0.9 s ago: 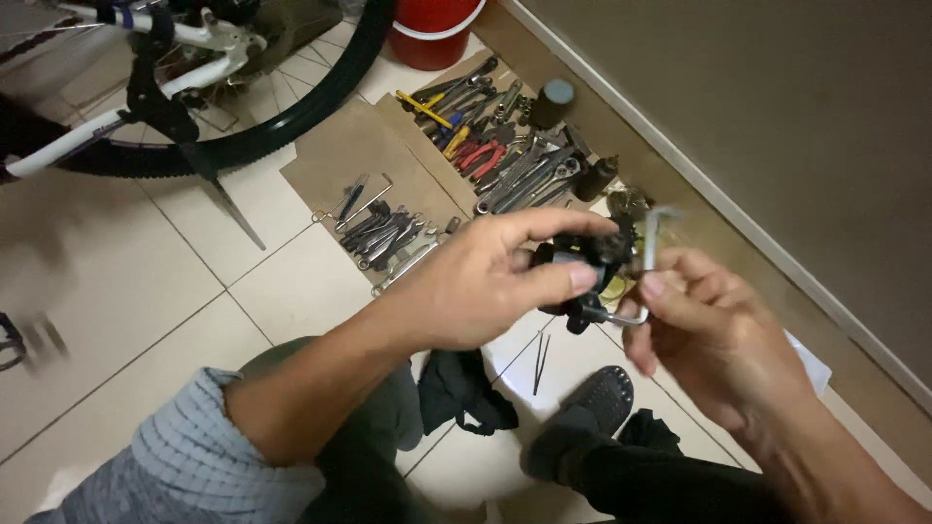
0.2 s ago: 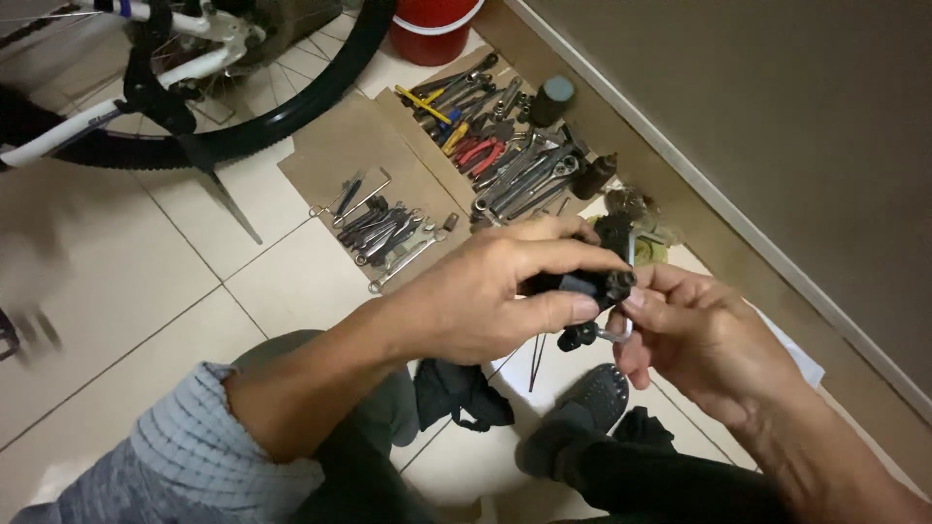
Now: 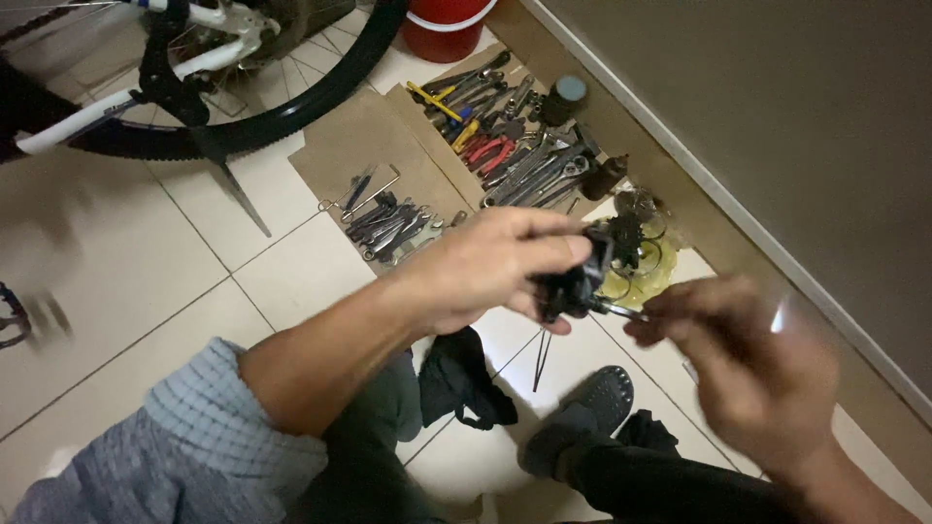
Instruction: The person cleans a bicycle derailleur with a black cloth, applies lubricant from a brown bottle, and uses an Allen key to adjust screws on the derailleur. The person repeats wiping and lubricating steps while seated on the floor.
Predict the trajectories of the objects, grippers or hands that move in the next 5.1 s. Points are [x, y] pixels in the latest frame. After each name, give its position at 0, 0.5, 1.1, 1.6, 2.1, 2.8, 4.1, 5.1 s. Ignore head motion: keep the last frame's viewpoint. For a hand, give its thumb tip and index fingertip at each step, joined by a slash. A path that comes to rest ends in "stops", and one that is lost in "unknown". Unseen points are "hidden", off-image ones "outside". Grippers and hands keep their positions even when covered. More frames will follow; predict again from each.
black bicycle derailleur: [577, 277] [582, 286] [578, 282] [586, 283] [588, 287] [564, 277] [552, 223] [547, 236]
silver Allen key: [644, 316] [665, 280] [640, 326] [658, 282] [655, 287] [632, 325] [610, 287] [593, 308]
left hand: [581, 255]/[599, 241] [590, 284]/[615, 251] [589, 272]/[613, 240] [590, 282]/[622, 249] [595, 286]/[624, 251] [569, 256]/[587, 247] [553, 200]/[568, 177] [562, 203]/[567, 201]
right hand: [671, 323]/[665, 320] [658, 303]/[643, 305] [658, 304]/[647, 319] [643, 303]/[636, 303] [639, 305]/[646, 314] [670, 338]/[637, 353] [620, 348]/[585, 332] [583, 357]/[620, 384]

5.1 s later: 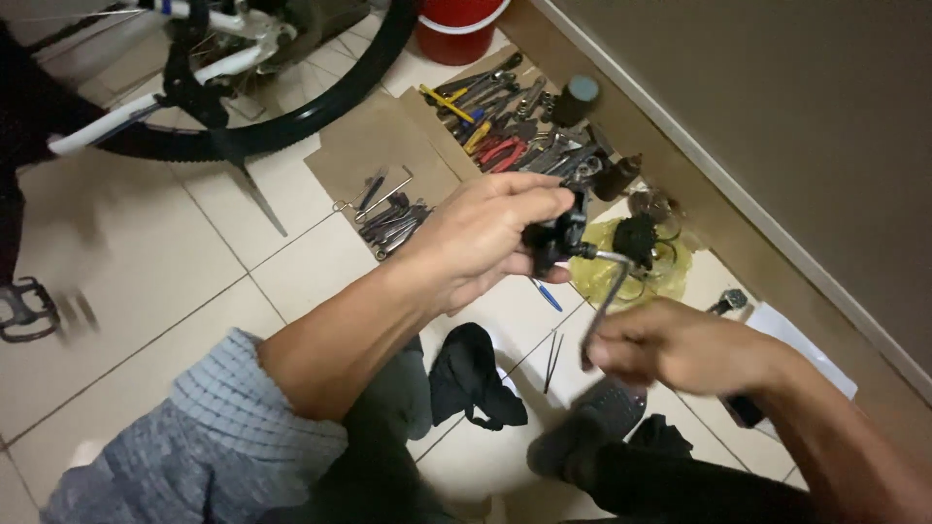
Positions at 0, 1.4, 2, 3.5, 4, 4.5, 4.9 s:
black bicycle derailleur: [556, 233] [569, 272] [538, 246] [586, 263] [573, 254] [566, 242] [533, 220]
silver Allen key: [603, 306] [618, 278] [624, 288] [584, 319] [610, 316] [624, 316] [587, 276]
left hand: [571, 199]/[577, 198] [584, 241]/[591, 242] [553, 208]/[556, 216] [590, 207]/[601, 224] [583, 203]/[588, 210] [572, 195]/[587, 207] [540, 178]/[526, 173]
right hand: [593, 355]/[630, 383] [615, 262]/[611, 258] [715, 320]/[714, 342] [563, 348]/[580, 359] [590, 383]/[593, 391] [616, 382]/[610, 388] [586, 334]/[580, 338]

